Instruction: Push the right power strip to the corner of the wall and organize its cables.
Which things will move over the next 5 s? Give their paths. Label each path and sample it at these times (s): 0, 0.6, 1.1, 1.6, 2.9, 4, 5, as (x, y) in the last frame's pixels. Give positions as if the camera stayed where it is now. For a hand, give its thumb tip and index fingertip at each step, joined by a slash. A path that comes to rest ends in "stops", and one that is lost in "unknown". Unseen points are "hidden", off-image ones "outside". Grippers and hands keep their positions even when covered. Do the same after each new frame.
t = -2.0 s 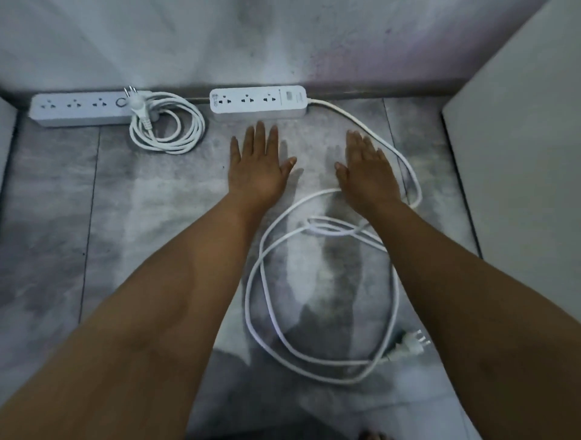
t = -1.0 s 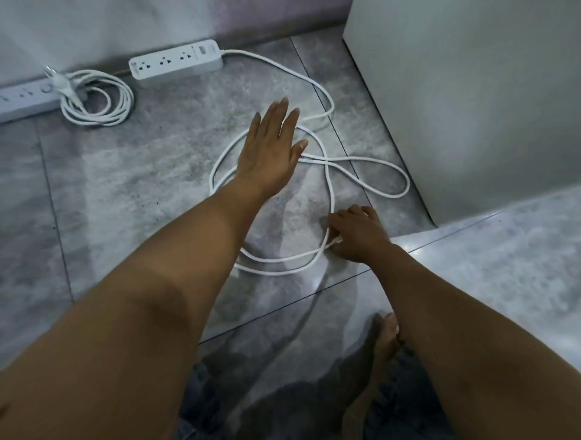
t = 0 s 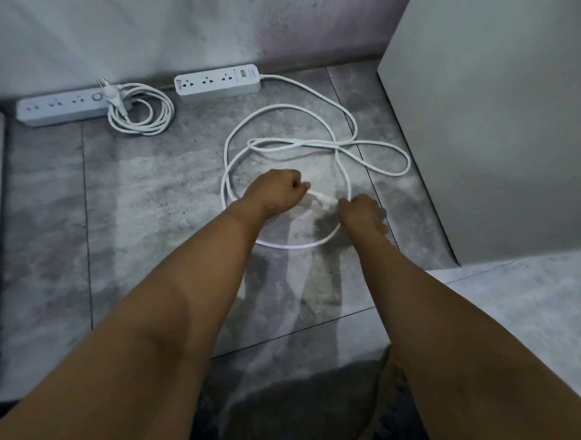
white power strip cable with plug: (300, 159) (307, 158) (299, 161) (295, 167) (295, 165) (314, 150) (306, 157)
left hand: (307, 180)/(292, 192) (314, 147)/(300, 159) (220, 172)/(206, 170) (240, 167)/(243, 190) (264, 123)/(278, 130) (279, 102)/(273, 115) (290, 133)/(293, 123)
right hand: (344, 200)/(349, 206) (349, 158)/(345, 162) (338, 168)/(347, 187) (304, 193)/(314, 204) (290, 94)/(272, 121) (366, 80)/(381, 82) (272, 77)/(290, 89)

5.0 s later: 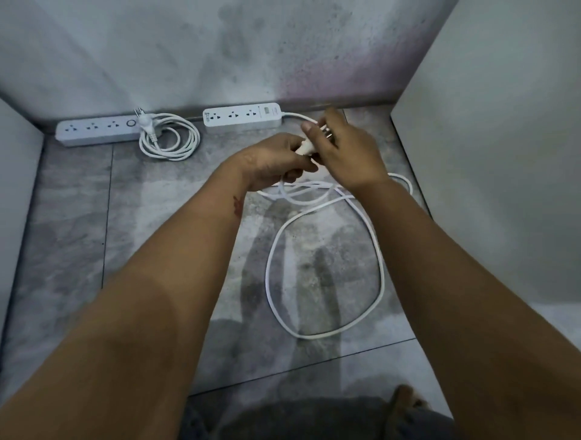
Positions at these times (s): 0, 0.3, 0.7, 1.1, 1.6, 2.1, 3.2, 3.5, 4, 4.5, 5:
white power strip cable with plug: (322, 192) (320, 187) (326, 185) (321, 197) (326, 189) (339, 191) (335, 157) (333, 157) (323, 195) (308, 223) (315, 215)
left hand: (312, 171)/(315, 164) (312, 157)/(314, 155) (299, 136)/(308, 144) (315, 137)/(323, 154) (281, 180)/(282, 200) (333, 219)/(317, 245) (365, 225)/(363, 218) (334, 217)/(328, 205) (274, 197)/(268, 202) (287, 193)/(282, 201) (289, 167)/(280, 155)
right hand: (301, 123)/(315, 133) (357, 100)/(347, 121) (375, 148)/(359, 149) (345, 152)/(335, 146) (366, 135)/(366, 146) (365, 134)/(365, 142) (345, 87)/(363, 103) (362, 100)/(376, 114) (375, 165)/(367, 173) (288, 199)/(322, 200) (314, 232)/(320, 236)

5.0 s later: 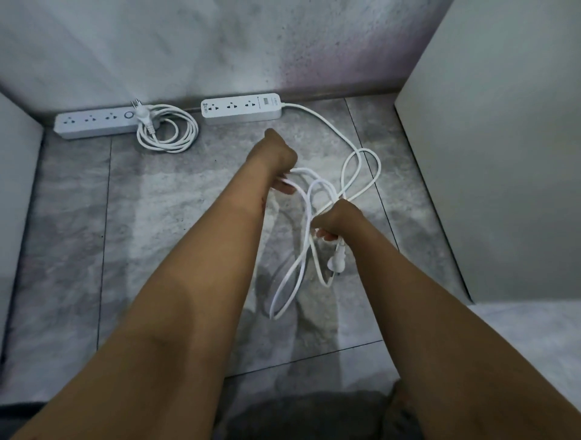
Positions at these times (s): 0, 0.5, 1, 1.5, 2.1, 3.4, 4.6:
white power strip cable with plug: (313, 209) (310, 194) (317, 181) (311, 165) (313, 144) (286, 143) (283, 202)
left hand: (286, 160)/(278, 148) (233, 185)/(235, 177) (288, 108)/(282, 96) (272, 92)/(299, 138) (290, 117)/(296, 120) (243, 30)/(233, 31) (300, 137)/(292, 144)
right hand: (312, 226)/(318, 230) (367, 170)/(365, 184) (352, 119)/(371, 132) (384, 108)/(372, 129) (300, 143)/(306, 154) (292, 253)/(285, 257) (304, 131)/(308, 133)

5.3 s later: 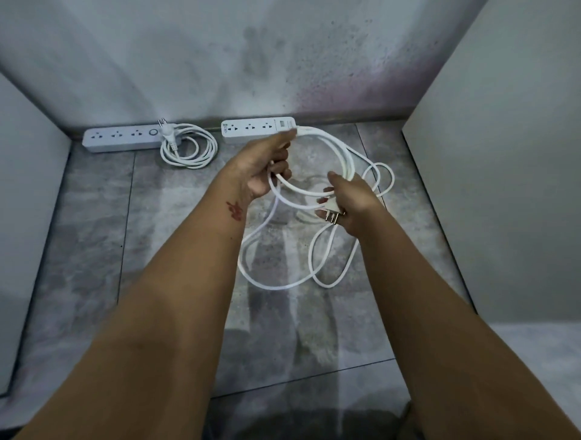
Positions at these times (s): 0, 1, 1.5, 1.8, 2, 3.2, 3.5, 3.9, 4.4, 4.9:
white power strip cable with plug: (313, 192) (316, 197) (314, 199) (306, 196) (307, 195) (313, 197) (334, 175) (336, 156) (329, 159) (314, 205)
left hand: (296, 135)/(288, 145) (296, 137)/(291, 155) (299, 139)/(291, 154) (284, 126)/(276, 144) (278, 136)/(284, 148) (294, 112)/(315, 160) (277, 148)/(286, 200) (295, 133)/(307, 157) (298, 146)/(303, 153) (324, 171)/(318, 176)
right hand: (329, 173)/(327, 183) (358, 154)/(327, 178) (317, 193)/(326, 190) (332, 200)/(319, 181) (333, 191)/(326, 174) (331, 151)/(329, 156) (371, 134)/(371, 137) (347, 171)/(353, 156) (307, 166)/(303, 173) (322, 168)/(322, 146)

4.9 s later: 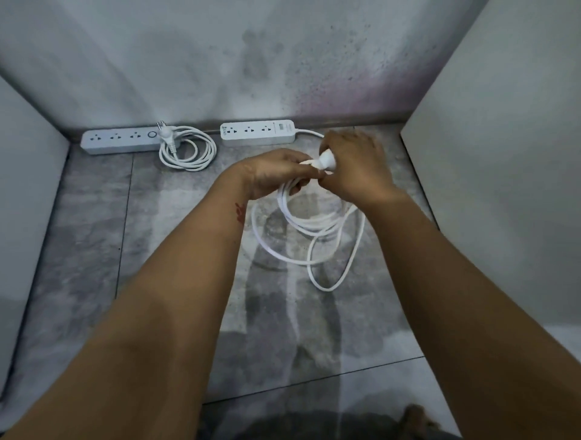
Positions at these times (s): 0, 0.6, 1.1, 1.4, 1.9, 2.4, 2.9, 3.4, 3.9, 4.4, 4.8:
white power strip cable with plug: (313, 209) (329, 165) (321, 174) (326, 190) (336, 168) (324, 168) (320, 169) (317, 167) (265, 172) (292, 191) (300, 176)
left hand: (323, 175)/(317, 180) (296, 136)/(305, 165) (294, 125)/(300, 148) (323, 138)/(323, 160) (326, 156)/(323, 164) (301, 149)/(302, 166) (300, 149)/(302, 165) (292, 145)/(296, 160) (240, 141)/(238, 167) (296, 171)/(285, 178) (223, 96)/(283, 136)
right hand: (322, 172)/(322, 149) (352, 160)/(357, 157) (321, 182)/(327, 194) (329, 155)/(358, 128) (359, 145)/(364, 159) (365, 197)/(375, 213) (328, 217)/(367, 231) (352, 225)/(386, 217) (383, 226)/(399, 221) (299, 164)/(294, 139) (318, 150)/(316, 153)

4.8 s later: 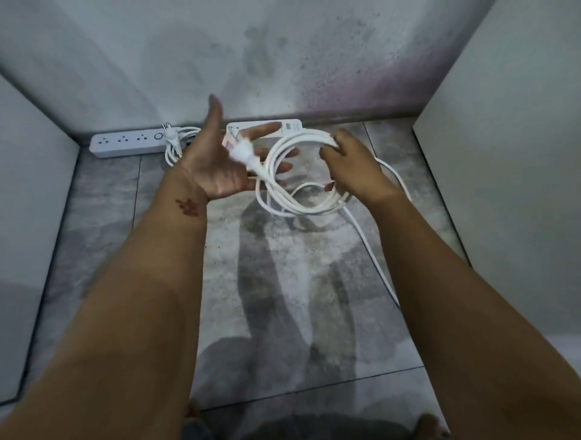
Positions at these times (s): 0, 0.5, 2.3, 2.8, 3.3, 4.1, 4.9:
white power strip cable with plug: (304, 177) (321, 162) (339, 156) (332, 207) (333, 190) (328, 190) (345, 181)
left hand: (222, 96)/(287, 135) (304, 148)/(306, 164) (318, 152)/(321, 158) (334, 175)/(329, 181) (251, 128)/(228, 136) (319, 169)/(322, 169) (323, 163)/(317, 189)
right hand: (322, 148)/(320, 152) (336, 184)/(337, 175) (336, 173)/(339, 185) (338, 171)/(345, 171) (362, 161)/(358, 164) (351, 187)/(388, 161) (367, 186)/(360, 186)

